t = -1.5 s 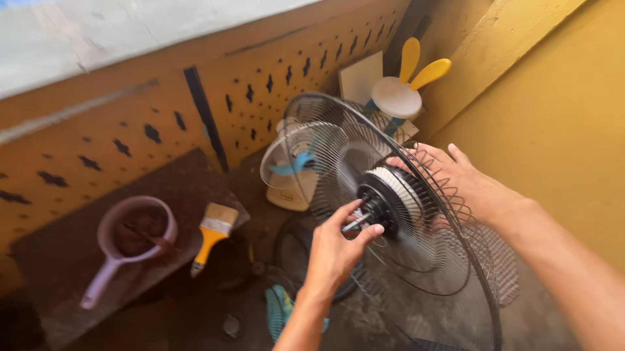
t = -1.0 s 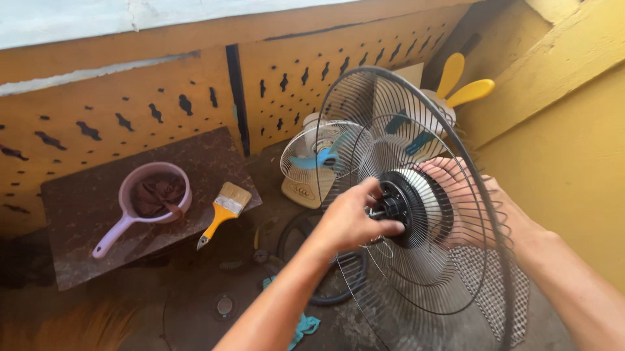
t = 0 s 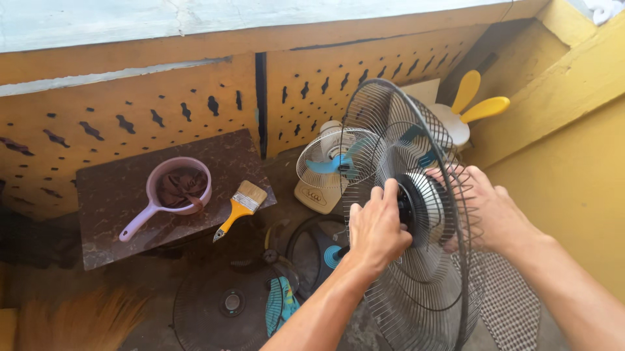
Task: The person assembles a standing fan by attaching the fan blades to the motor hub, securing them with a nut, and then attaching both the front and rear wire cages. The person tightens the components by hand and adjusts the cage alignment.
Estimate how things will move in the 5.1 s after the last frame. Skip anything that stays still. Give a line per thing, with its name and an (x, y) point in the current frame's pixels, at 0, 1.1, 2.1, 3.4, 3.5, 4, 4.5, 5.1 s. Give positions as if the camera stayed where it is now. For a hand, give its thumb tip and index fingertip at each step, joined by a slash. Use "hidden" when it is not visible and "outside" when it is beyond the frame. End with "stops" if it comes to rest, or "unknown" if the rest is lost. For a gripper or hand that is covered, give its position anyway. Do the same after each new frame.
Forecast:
black cage locking ring: (403, 208) (401, 222) (425, 228) (446, 216) stops
left hand: (403, 230)/(395, 193) (393, 232)/(396, 197) (408, 234)/(390, 207) (288, 238)/(290, 220) (276, 249)/(281, 234) (270, 274)/(283, 269) (272, 258)/(277, 257) (281, 260)/(284, 256)
right hand: (449, 250)/(430, 168) (443, 240)/(434, 172) (449, 249)/(436, 176) (471, 250)/(529, 206) (491, 277)/(526, 271) outside (308, 312)/(313, 305) (303, 288)/(301, 282)

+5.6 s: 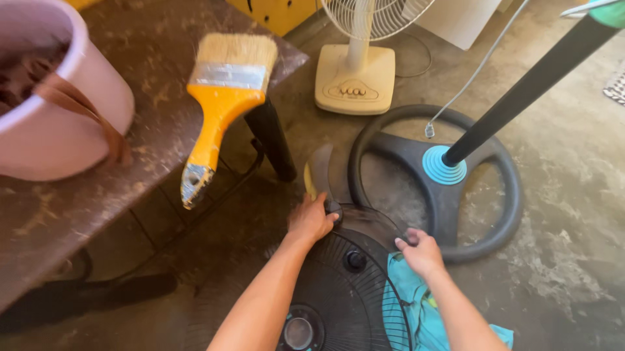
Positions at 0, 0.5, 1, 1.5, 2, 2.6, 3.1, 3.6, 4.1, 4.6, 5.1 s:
translucent fan blade: (333, 213) (427, 131) hidden hidden hidden hidden hidden hidden hidden hidden hidden
left hand: (336, 216)/(326, 195) (339, 222)/(337, 191) (442, 147)/(430, 44) unknown
right hand: (398, 239)/(410, 229) (403, 251)/(410, 236) (544, 184)/(536, 162) unknown

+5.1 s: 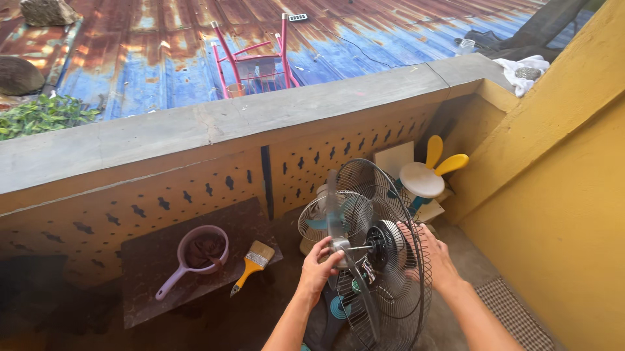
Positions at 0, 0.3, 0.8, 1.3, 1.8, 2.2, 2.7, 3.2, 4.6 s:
left hand: (340, 254)/(330, 238) (344, 253)/(333, 237) (340, 248)/(339, 242) (341, 256)/(334, 236) (344, 265)/(342, 237) (345, 266)/(335, 239) (324, 260)/(326, 237) (330, 258)/(327, 234) (345, 274)/(345, 246)

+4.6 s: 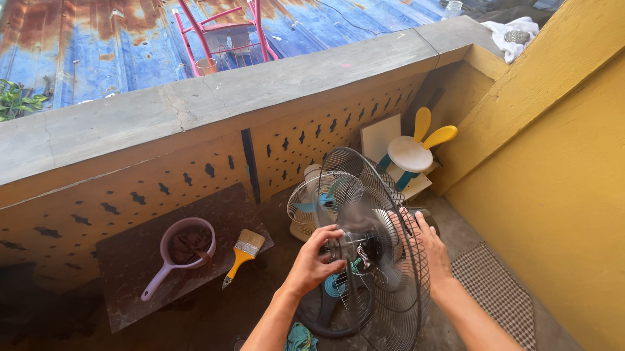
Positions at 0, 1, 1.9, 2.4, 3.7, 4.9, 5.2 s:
left hand: (344, 264)/(343, 235) (351, 251)/(334, 227) (341, 239)/(331, 220) (359, 251)/(342, 219) (354, 243)/(337, 221) (323, 264)/(320, 245) (305, 278)/(299, 258)
right hand: (405, 259)/(394, 213) (405, 253)/(392, 218) (402, 250)/(395, 214) (399, 250)/(394, 215) (397, 249)/(394, 214) (414, 280)/(421, 258) (417, 283)/(421, 260)

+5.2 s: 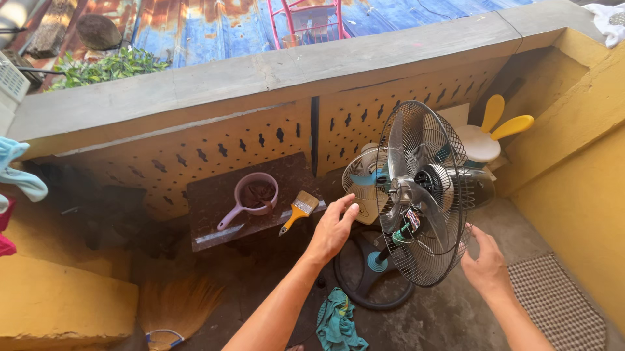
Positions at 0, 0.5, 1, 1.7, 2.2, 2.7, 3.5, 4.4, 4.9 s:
front wire fan cage: (284, 279) (284, 279) (284, 279) (284, 279) (284, 279) (285, 248) (271, 273) (282, 195) (288, 165)
left hand: (354, 206)/(351, 194) (333, 212)/(334, 198) (310, 211)/(314, 199) (289, 197)/(293, 186) (301, 194)/(304, 182) (275, 214)/(273, 207) (262, 268)/(259, 236) (193, 182)/(168, 153) (200, 194)/(197, 169)
right hand: (463, 246)/(471, 226) (456, 283)/(468, 262) (373, 289)/(380, 278) (341, 263)/(362, 242) (348, 230)/(362, 230) (344, 221)/(344, 212) (348, 285)/(349, 276) (353, 232)/(359, 219) (353, 192)/(360, 186)

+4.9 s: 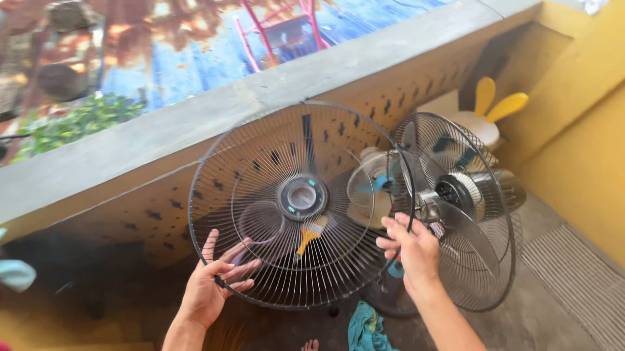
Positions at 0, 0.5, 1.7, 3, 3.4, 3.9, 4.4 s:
front wire fan cage: (302, 197) (282, 115) (256, 144) stops
small black blade cap nut: (333, 312) (333, 312) (333, 312) (345, 259) (363, 255) (386, 261) (405, 266)
left hand: (226, 262)/(213, 230) (243, 176)/(215, 161) (327, 247)/(325, 235) (334, 255)/(344, 258) (349, 241)/(360, 249) (381, 253)/(386, 251) (402, 258)/(397, 252)
right hand: (394, 224)/(396, 214) (401, 238)/(397, 231) (392, 283)/(387, 278) (373, 269)/(370, 263) (413, 270)/(407, 258) (426, 273)/(426, 254) (474, 285)/(462, 260)

